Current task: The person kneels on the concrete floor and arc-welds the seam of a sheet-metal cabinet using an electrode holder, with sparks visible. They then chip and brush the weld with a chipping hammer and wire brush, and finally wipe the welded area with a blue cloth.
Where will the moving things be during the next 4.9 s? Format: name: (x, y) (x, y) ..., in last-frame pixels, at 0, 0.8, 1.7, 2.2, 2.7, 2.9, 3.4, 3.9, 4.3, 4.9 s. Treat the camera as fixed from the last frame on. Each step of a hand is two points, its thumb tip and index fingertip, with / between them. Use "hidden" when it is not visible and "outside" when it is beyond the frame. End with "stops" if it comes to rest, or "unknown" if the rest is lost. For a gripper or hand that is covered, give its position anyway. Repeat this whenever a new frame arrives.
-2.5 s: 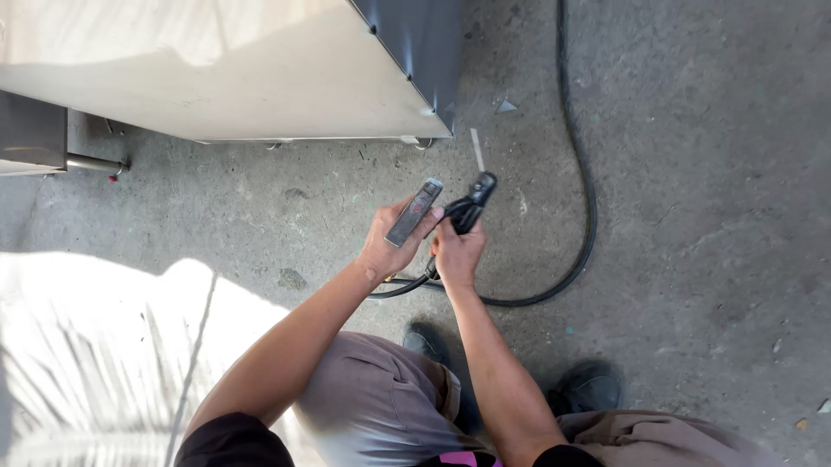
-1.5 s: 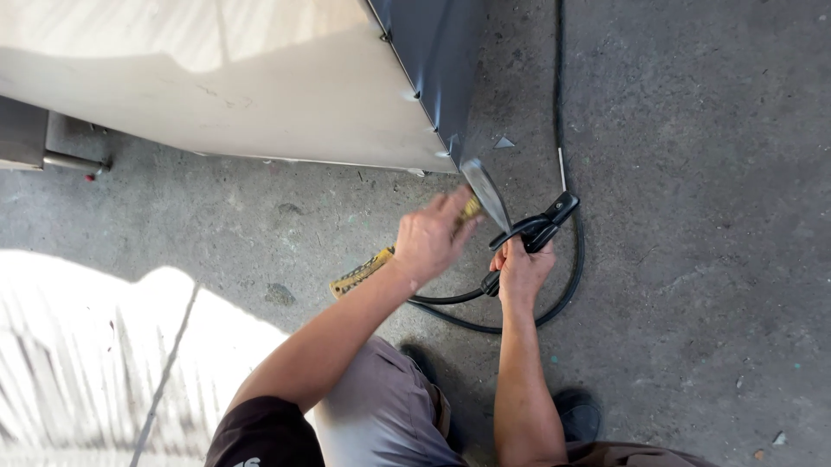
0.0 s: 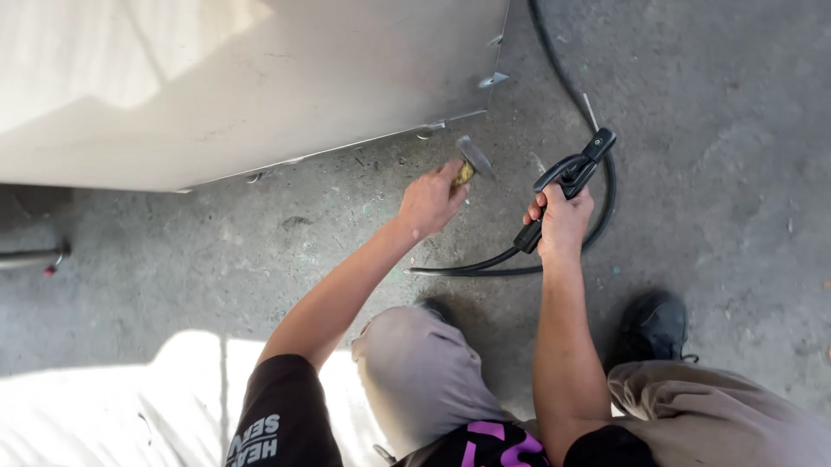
yellow-handled chipping hammer: (465, 173) (484, 186) (456, 186) (529, 221) (525, 211) (519, 209) (520, 206) stops
black electrode holder with rod and cable: (566, 183) (559, 182) (609, 188) (543, 201) (543, 194) (543, 193) (538, 193) stops
left hand: (466, 188)/(459, 167) (511, 200)/(482, 202) (486, 177)/(492, 134) (537, 228)/(531, 209) (534, 219)/(526, 211) (528, 218)/(518, 212) (527, 217)/(520, 206) (525, 216)/(518, 203) stops
right hand: (546, 180)/(553, 185) (532, 184)/(537, 194) (582, 185)/(588, 195) (518, 205)/(522, 208) (518, 198)/(524, 206) (517, 197)/(524, 204) (511, 196)/(519, 206) stops

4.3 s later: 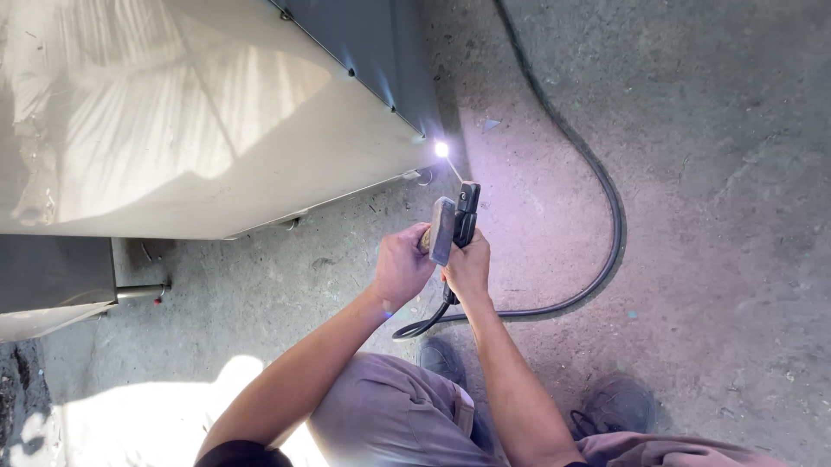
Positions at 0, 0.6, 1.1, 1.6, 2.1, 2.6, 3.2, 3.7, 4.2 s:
yellow-handled chipping hammer: (434, 235) (435, 237) (434, 236) (436, 244) (432, 239) (431, 236) (433, 235) (453, 195) (458, 171)
black electrode holder with rod and cable: (465, 226) (465, 226) (465, 225) (468, 228) (463, 223) (462, 221) (463, 219) (544, 211) (546, 207)
left hand: (439, 247)/(436, 233) (440, 249)/(435, 235) (443, 245)/(435, 239) (443, 251)/(435, 236) (442, 246)/(429, 239) (441, 244)/(429, 237) (440, 243)/(435, 231) (460, 210)/(446, 184) (459, 182)/(443, 159)
right hand: (437, 232)/(445, 237) (439, 231)/(445, 239) (439, 231)/(447, 237) (442, 238)/(449, 233) (437, 233)/(443, 233) (434, 230)/(442, 231) (436, 225)/(438, 237) (521, 206)/(523, 217) (520, 202)/(523, 212)

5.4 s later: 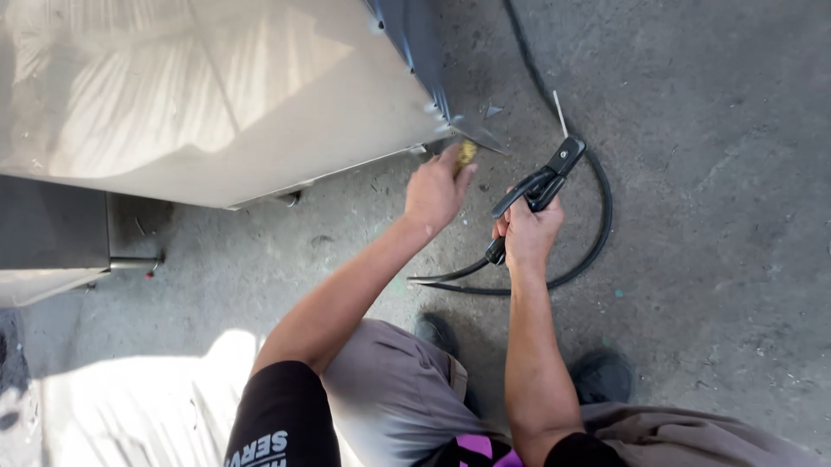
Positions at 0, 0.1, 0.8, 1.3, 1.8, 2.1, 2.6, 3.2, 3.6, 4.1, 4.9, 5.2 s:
yellow-handled chipping hammer: (466, 152) (460, 137) (412, 194) (417, 225) (411, 219) (412, 219) (412, 222) (414, 221) (413, 227) (411, 225) (406, 203) (447, 148)
black electrode holder with rod and cable: (541, 189) (541, 186) (491, 187) (457, 197) (445, 195) (446, 193) (446, 196) (445, 196) (447, 195) (445, 192) (487, 191) (526, 182)
left hand: (471, 161)/(458, 140) (472, 158)/(458, 136) (441, 199)/(421, 210) (427, 233)/(426, 207) (421, 226)/(417, 206) (423, 225)/(417, 204) (422, 229)/(418, 207) (425, 225)/(421, 203) (424, 231)/(418, 206) (421, 229)/(416, 207) (422, 211)/(407, 193) (450, 167)/(436, 133)
right hand: (510, 186)/(515, 195) (513, 181)/(514, 191) (468, 196)/(475, 197) (434, 204)/(442, 207) (422, 200)/(430, 207) (422, 198)/(429, 205) (421, 200)/(430, 207) (427, 200)/(430, 208) (421, 204)/(432, 204) (419, 200)/(428, 203) (466, 195)/(473, 194) (500, 181)/(503, 186)

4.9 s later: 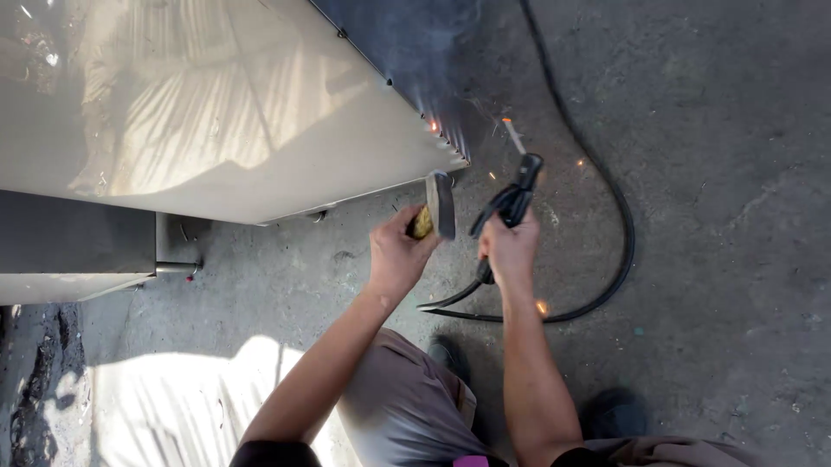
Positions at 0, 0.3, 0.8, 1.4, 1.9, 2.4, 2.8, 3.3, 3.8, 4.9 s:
yellow-handled chipping hammer: (428, 218) (471, 165) (467, 160) (432, 170) (431, 239) (452, 244) (443, 242) stops
black electrode holder with rod and cable: (512, 208) (552, 200) (549, 194) (519, 189) (489, 171) (492, 177) (483, 175) (482, 174) stops
left hand: (444, 227)/(429, 209) (473, 185)/(460, 150) (460, 172)/(445, 143) (442, 176)/(426, 149) (447, 239)/(437, 221) (474, 240)/(454, 203) (463, 237)/(445, 204) (465, 233)/(445, 201) (463, 233)/(449, 195) (462, 233)/(445, 200)
right hand: (489, 211)/(496, 211) (525, 198)/(528, 204) (518, 192)/(527, 203) (494, 195)/(497, 195) (473, 193)/(474, 177) (475, 197)/(486, 206) (465, 194)/(481, 204) (465, 195)/(477, 204) (466, 200)/(477, 198) (463, 190)/(473, 198)

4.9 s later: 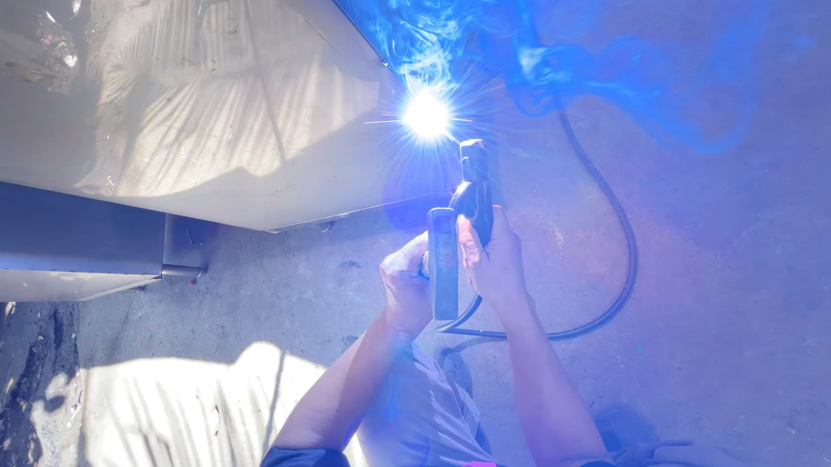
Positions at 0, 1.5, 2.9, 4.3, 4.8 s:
yellow-handled chipping hammer: (439, 263) (443, 153) (428, 151) (426, 254) (426, 252)
black electrode holder with rod and cable: (475, 202) (539, 196) (535, 138) (476, 181) (479, 178)
left hand: (458, 258)/(445, 230) (451, 166)/(433, 136) (432, 160)/(413, 124) (444, 220)/(435, 240) (443, 221)/(433, 243)
right hand: (461, 220)/(469, 227) (516, 214)/(518, 218) (505, 160)/(515, 168) (466, 200)/(480, 201) (464, 200)/(481, 203)

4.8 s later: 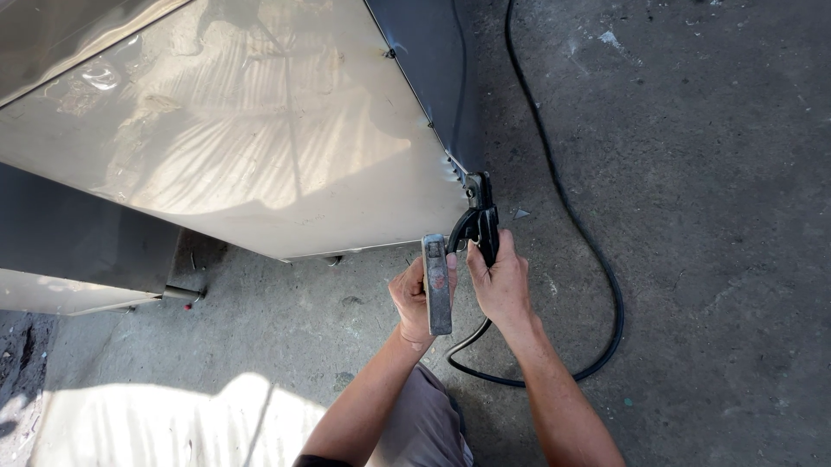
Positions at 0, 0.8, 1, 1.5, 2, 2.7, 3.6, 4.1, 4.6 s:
yellow-handled chipping hammer: (435, 285) (434, 284) (432, 283) (431, 280) (429, 285) (424, 278) (466, 172) (454, 170) (461, 191)
black electrode holder with rod and cable: (483, 227) (483, 227) (481, 227) (480, 225) (480, 223) (475, 217) (561, 213) (565, 215) (559, 223)
left hand: (452, 260)/(441, 278) (451, 259)/(440, 277) (450, 259)/(439, 277) (449, 256)/(434, 268) (445, 257)/(440, 256) (444, 251)/(432, 254) (470, 180)/(444, 153) (465, 191)/(442, 164) (463, 202)/(444, 173)
right hand: (469, 244)/(484, 249) (470, 245)/(481, 249) (468, 245)/(481, 249) (467, 245)/(478, 242) (466, 241)/(478, 243) (467, 239)/(476, 232) (533, 229)/(539, 233) (538, 231)/(545, 236) (530, 240)/(537, 247)

